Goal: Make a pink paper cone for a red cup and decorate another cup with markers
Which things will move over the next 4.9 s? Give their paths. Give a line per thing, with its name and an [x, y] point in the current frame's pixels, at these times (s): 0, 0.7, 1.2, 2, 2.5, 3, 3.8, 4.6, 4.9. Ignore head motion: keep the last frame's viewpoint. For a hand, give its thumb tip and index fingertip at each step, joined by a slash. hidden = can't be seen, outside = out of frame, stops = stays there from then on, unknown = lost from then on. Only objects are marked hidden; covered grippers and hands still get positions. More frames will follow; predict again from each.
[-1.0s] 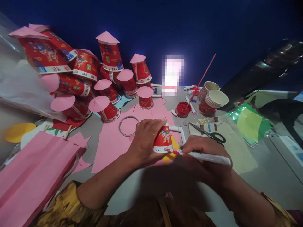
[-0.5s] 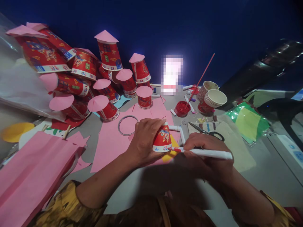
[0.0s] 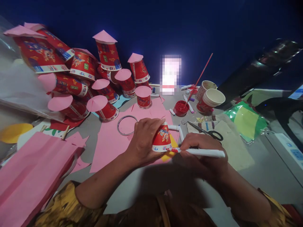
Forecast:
red patterned paper cup: [162, 138] [162, 138] [164, 140] [158, 124] [157, 126] [158, 128] [159, 128] stops
white acrylic marker with red tip: [197, 152] [203, 148] [179, 130] [211, 134] [197, 144] [194, 146] [198, 145] [200, 144] [197, 145]
left hand: [172, 151]/[165, 121] [172, 150]/[166, 121] [174, 151]/[165, 119] [164, 139]/[155, 109] [161, 138]/[156, 109] [160, 139]/[156, 111] [164, 141]/[158, 112] stops
right hand: [183, 150]/[183, 155] [186, 144]/[185, 148] [165, 162]/[169, 121] [197, 134]/[190, 125] [182, 143]/[180, 143] [179, 144]/[180, 144] [182, 145]/[183, 144] stops

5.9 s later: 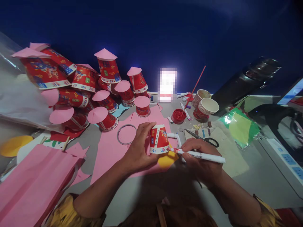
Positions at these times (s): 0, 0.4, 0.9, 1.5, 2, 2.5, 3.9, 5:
white acrylic marker with red tip: [196, 155] [192, 158] [192, 158] [193, 159] [193, 160] [198, 155] [192, 157] [201, 149]
left hand: [162, 151]/[158, 123] [162, 153]/[158, 125] [163, 153]/[159, 126] [163, 154]/[160, 126] [163, 154]/[160, 127] [165, 152]/[159, 125] [168, 156]/[162, 127] [166, 154]/[161, 126]
right hand: [183, 151]/[184, 154] [180, 156]/[179, 158] [179, 155]/[179, 157] [179, 156]/[180, 159] [179, 159]/[178, 161] [184, 152]/[185, 155] [179, 153]/[180, 158] [187, 145]/[183, 141]

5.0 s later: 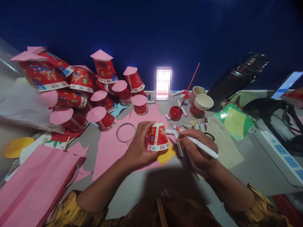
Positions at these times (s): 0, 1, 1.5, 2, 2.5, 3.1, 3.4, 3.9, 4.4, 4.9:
red patterned paper cup: [158, 137] [156, 141] [151, 137] [152, 139] [152, 139] [152, 139] [153, 139] [153, 139] [153, 140] [155, 141]
white acrylic marker with red tip: [195, 142] [177, 137] [188, 153] [183, 155] [186, 154] [188, 153] stops
left hand: [164, 149]/[158, 123] [154, 154]/[153, 126] [146, 150]/[147, 123] [146, 152]/[150, 125] [149, 152]/[150, 126] [149, 151]/[150, 125] [149, 151]/[150, 125] [147, 152]/[150, 126] [146, 153]/[150, 126] [147, 154]/[153, 127]
right hand: [183, 139]/[178, 136] [169, 158]/[167, 128] [177, 152]/[174, 153] [172, 154]/[170, 156] [176, 153]/[173, 155] [178, 153]/[175, 155] stops

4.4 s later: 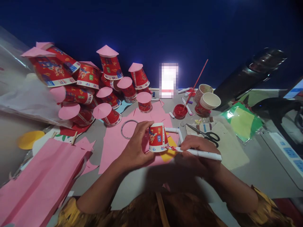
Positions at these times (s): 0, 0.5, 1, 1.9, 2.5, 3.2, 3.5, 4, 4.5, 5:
red patterned paper cup: [158, 137] [159, 139] [159, 139] [159, 141] [158, 140] [160, 140] [159, 140] [157, 143] stops
white acrylic marker with red tip: [194, 153] [194, 153] [194, 153] [191, 156] [194, 155] [196, 152] [197, 153] [190, 159] stops
left hand: [150, 150]/[155, 123] [151, 151]/[157, 125] [151, 152]/[158, 126] [152, 153]/[159, 127] [152, 153]/[159, 126] [151, 153]/[159, 126] [151, 153]/[158, 126] [158, 155]/[159, 127] [163, 157]/[160, 128] [162, 157]/[160, 128]
right hand: [183, 151]/[181, 154] [183, 152]/[182, 154] [183, 152]/[182, 155] [180, 155]/[179, 159] [182, 155]/[182, 159] [184, 151]/[183, 155] [185, 151]/[184, 155] [179, 157]/[178, 161] stops

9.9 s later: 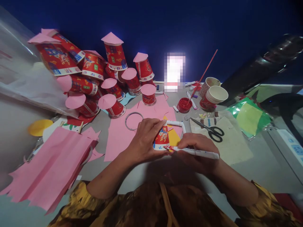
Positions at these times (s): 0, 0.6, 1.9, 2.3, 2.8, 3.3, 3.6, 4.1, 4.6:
red patterned paper cup: [162, 136] [162, 137] [172, 125] [163, 120] [160, 121] [162, 122] stops
white acrylic marker with red tip: [192, 151] [191, 153] [193, 125] [223, 112] [199, 123] [196, 131] [195, 131] [197, 133] [199, 132]
left hand: [171, 153]/[168, 120] [171, 153]/[168, 121] [168, 142]/[165, 110] [157, 131]/[158, 106] [154, 132]/[158, 107] [155, 134]/[161, 108] stops
right hand: [178, 151]/[179, 153] [178, 152]/[178, 155] [178, 146]/[182, 112] [213, 108]/[206, 105] [190, 122]/[189, 124] [185, 131]/[184, 131] [184, 131]/[184, 133] [187, 132]/[186, 133] [187, 133]/[187, 134]

